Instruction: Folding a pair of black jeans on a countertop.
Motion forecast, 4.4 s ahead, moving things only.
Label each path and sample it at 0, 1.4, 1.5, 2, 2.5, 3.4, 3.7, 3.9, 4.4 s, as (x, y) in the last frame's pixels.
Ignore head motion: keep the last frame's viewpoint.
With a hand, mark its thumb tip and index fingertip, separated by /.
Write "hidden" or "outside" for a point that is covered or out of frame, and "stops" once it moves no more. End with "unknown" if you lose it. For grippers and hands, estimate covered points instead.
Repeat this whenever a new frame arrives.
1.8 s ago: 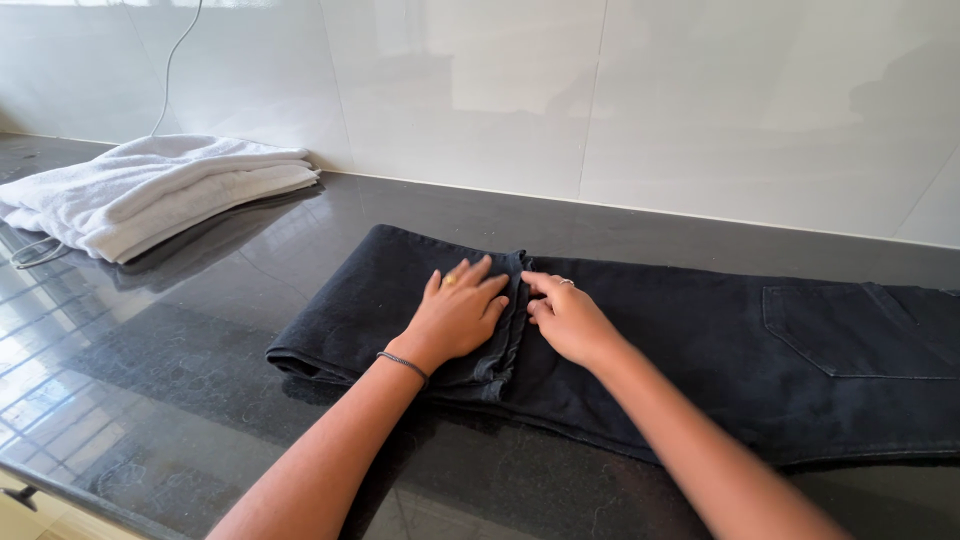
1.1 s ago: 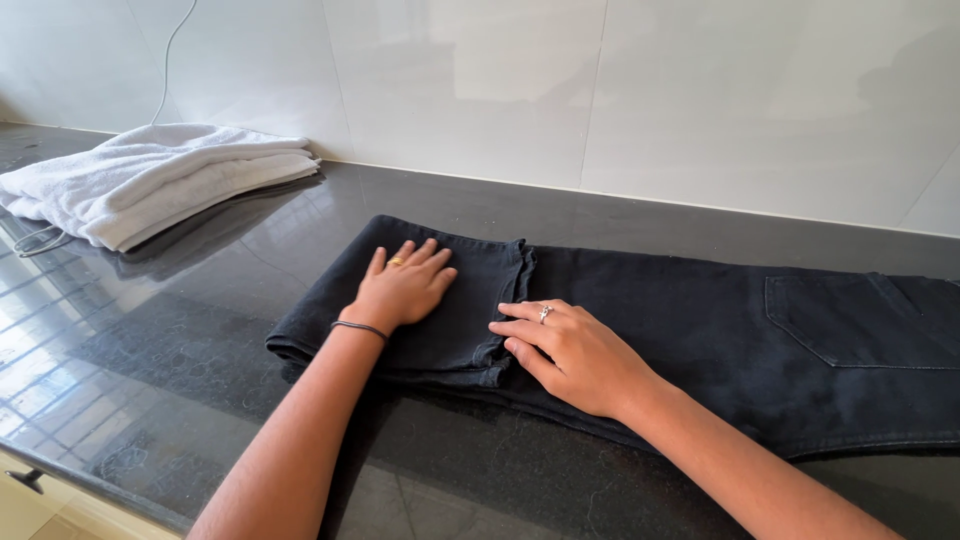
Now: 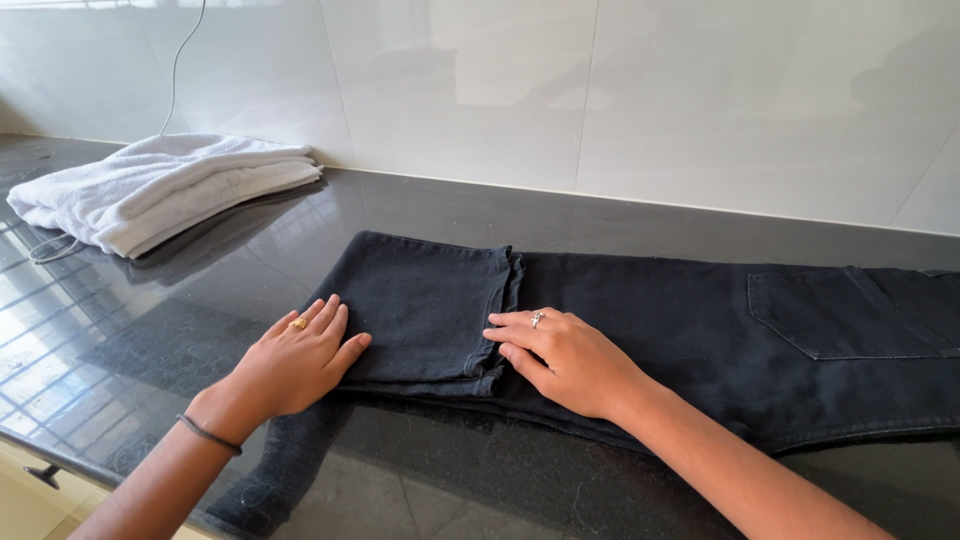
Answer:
black jeans: (633, 330) (641, 338) (642, 339) (625, 340) (662, 327) (647, 364) (656, 360) (658, 357) (626, 319)
left hand: (343, 360)/(366, 332) (352, 289)/(316, 302) (356, 287)/(319, 298) (315, 207)/(328, 224) (572, 154)/(574, 177) (566, 288)/(514, 270) (491, 323)/(436, 344) (487, 311)/(450, 309) (700, 399)/(720, 334)
right hand: (507, 351)/(491, 339) (513, 344)/(512, 333) (514, 343)/(513, 333) (490, 357)/(483, 337) (599, 239)/(531, 269) (667, 320)/(672, 306) (715, 332)/(713, 308) (719, 344)/(718, 319) (698, 361)/(692, 318)

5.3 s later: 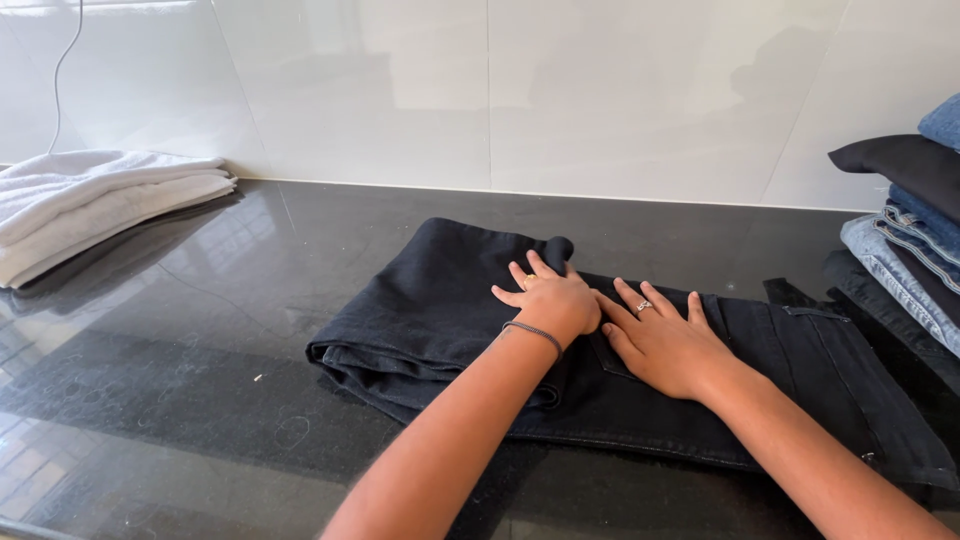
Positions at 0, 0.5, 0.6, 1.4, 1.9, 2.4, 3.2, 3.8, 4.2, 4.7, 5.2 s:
black jeans: (588, 360) (575, 345) (576, 348) (580, 360) (578, 352) (572, 348) (533, 354) (519, 329) (665, 321) (676, 356) (661, 354)
left hand: (595, 307)/(566, 261) (570, 419)/(544, 324) (550, 423)/(534, 335) (593, 333)/(568, 309) (604, 303)/(596, 257) (485, 268)/(473, 235) (353, 278)/(342, 300) (481, 100)/(498, 127) (697, 181)/(671, 230) (562, 300)/(560, 267) (594, 315)/(582, 292)
right hand: (611, 330)/(602, 292) (610, 328)/(602, 293) (610, 330)/(602, 294) (611, 328)/(605, 292) (609, 331)/(606, 296) (604, 332)/(602, 294) (547, 353)/(550, 328) (568, 260)/(536, 285) (785, 173)/(706, 234) (763, 328)/(789, 337) (684, 331)/(727, 340)

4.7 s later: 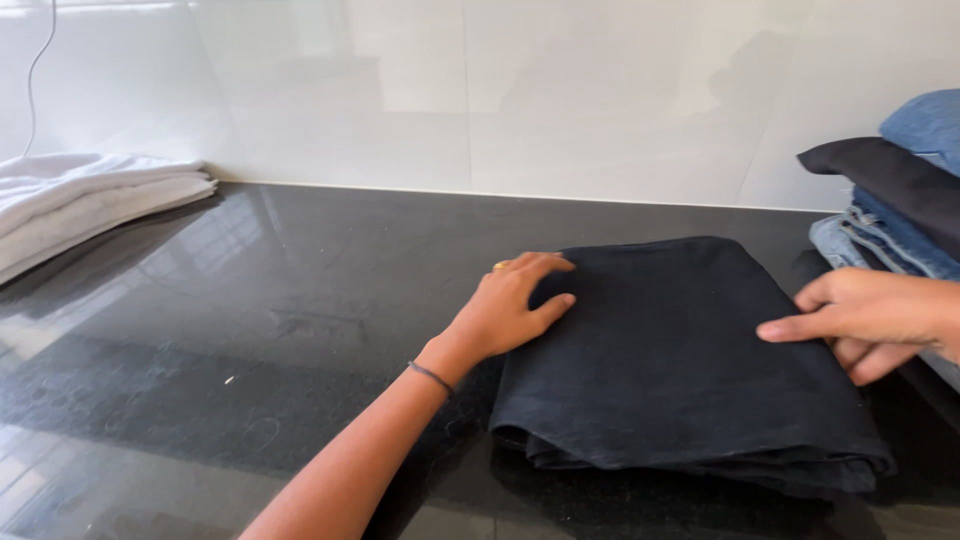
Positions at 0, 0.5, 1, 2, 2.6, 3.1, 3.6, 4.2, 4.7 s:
black jeans: (678, 353) (665, 350) (553, 279) (581, 274) (589, 270) (583, 267) (569, 280) (558, 261) (578, 283)
left hand: (566, 299)/(562, 266) (597, 313)/(584, 290) (503, 283)/(477, 286) (476, 250)/(469, 284) (559, 304)/(554, 273) (562, 313)/(552, 272) (493, 275)/(492, 264) (602, 325)/(569, 332) (556, 292)/(543, 290)
right hand: (762, 324)/(787, 332) (687, 327)/(728, 336) (615, 310)/(641, 281) (659, 284)/(679, 249) (583, 334)/(579, 288) (581, 332)/(572, 289) (610, 311)/(637, 284) (687, 293)/(663, 274) (617, 324)/(667, 315)

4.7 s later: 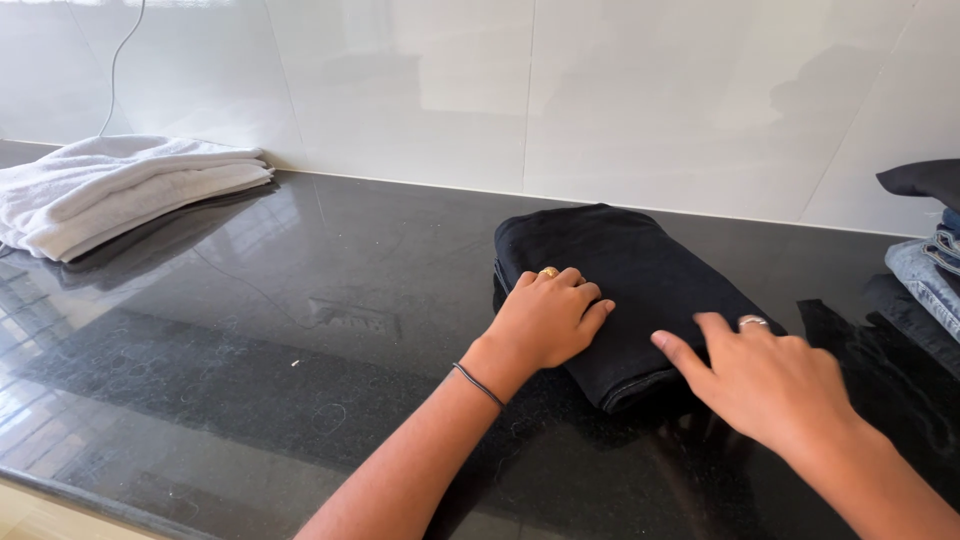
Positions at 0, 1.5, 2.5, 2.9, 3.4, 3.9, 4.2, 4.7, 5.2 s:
black jeans: (630, 297) (627, 290) (602, 278) (599, 281) (613, 280) (617, 286) (633, 299) (658, 325) (612, 293)
left hand: (607, 305)/(591, 301) (545, 269)/(510, 270) (524, 260)/(486, 265) (522, 264)/(481, 263) (631, 313)/(621, 253) (604, 301)/(575, 271) (715, 368)/(681, 370) (617, 329)/(604, 303) (617, 317)/(580, 291)
right hand: (671, 343)/(724, 337) (628, 400)/(613, 361) (658, 368)/(660, 352) (653, 370)/(651, 359) (668, 319)/(675, 256) (674, 352)/(659, 302) (773, 324)/(736, 276) (707, 332)/(751, 352) (651, 368)/(664, 296)

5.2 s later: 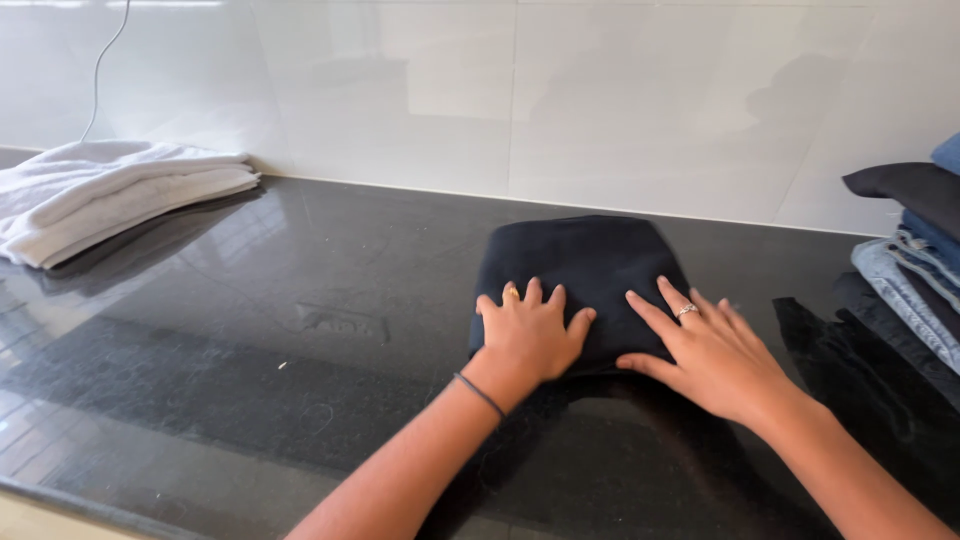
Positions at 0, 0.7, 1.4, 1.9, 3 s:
black jeans: (585, 293) (605, 319) (572, 309) (507, 296) (486, 272)
left hand: (590, 316)/(556, 291) (618, 339)/(606, 297) (542, 294)/(521, 263) (483, 289)/(466, 258) (477, 295)/(464, 264)
right hand: (621, 364)/(635, 295) (705, 278)/(692, 265) (615, 343)/(622, 310) (547, 329)/(552, 298) (511, 328)/(515, 292)

